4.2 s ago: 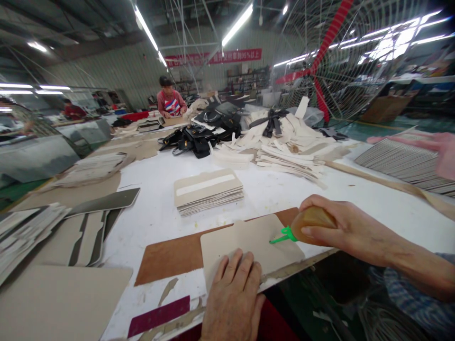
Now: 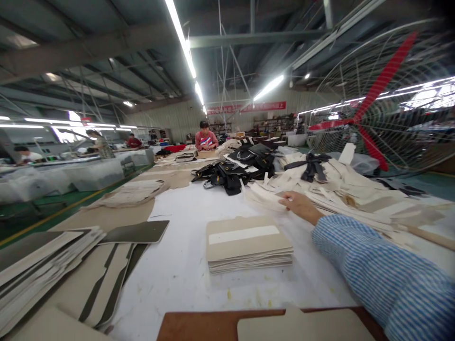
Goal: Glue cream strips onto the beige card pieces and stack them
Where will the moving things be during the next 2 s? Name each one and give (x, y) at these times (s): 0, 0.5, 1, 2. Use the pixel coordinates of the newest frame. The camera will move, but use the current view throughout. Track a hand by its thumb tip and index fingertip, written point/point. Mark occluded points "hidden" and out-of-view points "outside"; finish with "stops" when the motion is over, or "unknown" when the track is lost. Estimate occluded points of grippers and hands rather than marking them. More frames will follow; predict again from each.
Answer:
cream strip: (269, 196) outside outside outside
right hand: (275, 199)/(279, 200) outside outside outside

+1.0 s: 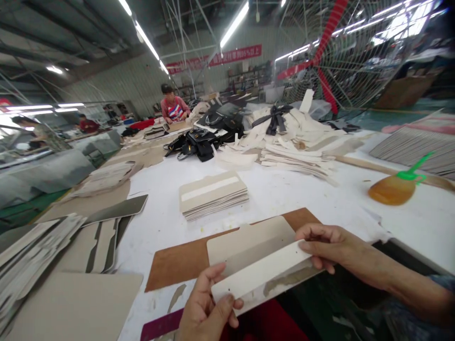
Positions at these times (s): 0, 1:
cream strip: (262, 271) (250, 251)
left hand: (233, 286)/(223, 268) (220, 257)/(212, 255)
right hand: (294, 242)/(297, 248) (286, 235)/(291, 236)

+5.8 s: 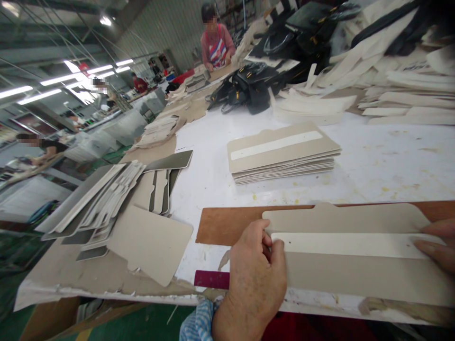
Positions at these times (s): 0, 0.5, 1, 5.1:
cream strip: (352, 244) (352, 245) (343, 241) (275, 143)
beige card piece with dark back: (151, 242) (151, 242) (151, 242) (120, 251)
left hand: (271, 244)/(273, 228) (270, 245)/(276, 233) (271, 249)/(288, 246) (151, 259)/(158, 246)

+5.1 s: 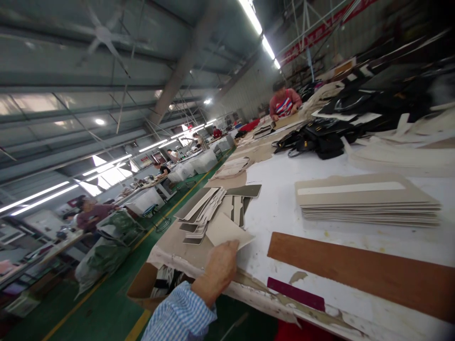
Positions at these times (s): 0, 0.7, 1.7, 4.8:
beige card piece with dark back: (229, 233) (412, 287) outside outside
left hand: (235, 251)/(238, 245) (329, 253)/(309, 236) (326, 253)/(353, 253) outside

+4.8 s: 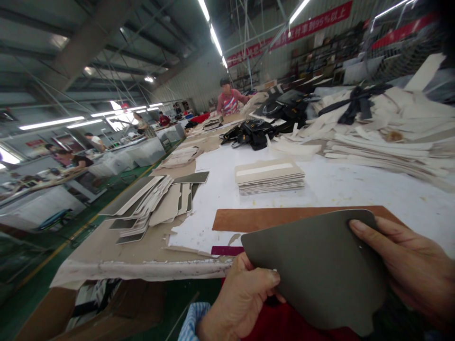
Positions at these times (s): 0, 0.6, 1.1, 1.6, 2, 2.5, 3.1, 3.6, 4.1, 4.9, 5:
glue bottle with green nozzle: outside outside outside outside outside outside outside outside outside (429, 222) (423, 220)
beige card piece with dark back: (320, 268) (320, 236) (312, 200) (302, 225) (300, 223) stops
left hand: (286, 280)/(286, 267) (275, 270)/(275, 253) (250, 211)/(259, 207) (256, 242)/(268, 235) (260, 241)/(266, 232) (261, 238)/(266, 237) (283, 252)/(291, 241) unknown
right hand: (344, 221)/(339, 224) (361, 215)/(359, 216) (379, 202)/(354, 203) (363, 240)/(337, 229) (362, 240)/(339, 231) (366, 240)/(340, 229) unknown

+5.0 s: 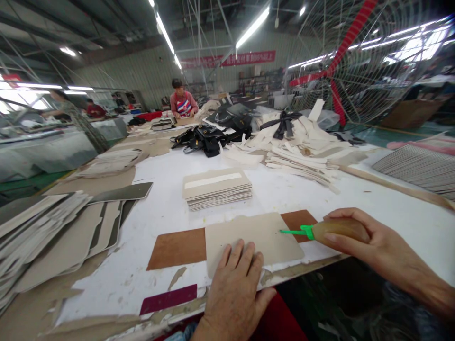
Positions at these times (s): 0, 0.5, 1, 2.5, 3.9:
glue bottle with green nozzle: (338, 232) (327, 225) (314, 221) (316, 224) (247, 233)
left hand: (277, 290)/(263, 256) (276, 289)/(263, 257) (276, 286)/(264, 258) (275, 288)/(264, 257) (280, 293)/(262, 266)
right hand: (323, 232)/(329, 222) (311, 225)/(317, 218) (304, 221)/(304, 215) (304, 224)/(307, 220) (242, 234)/(244, 227)

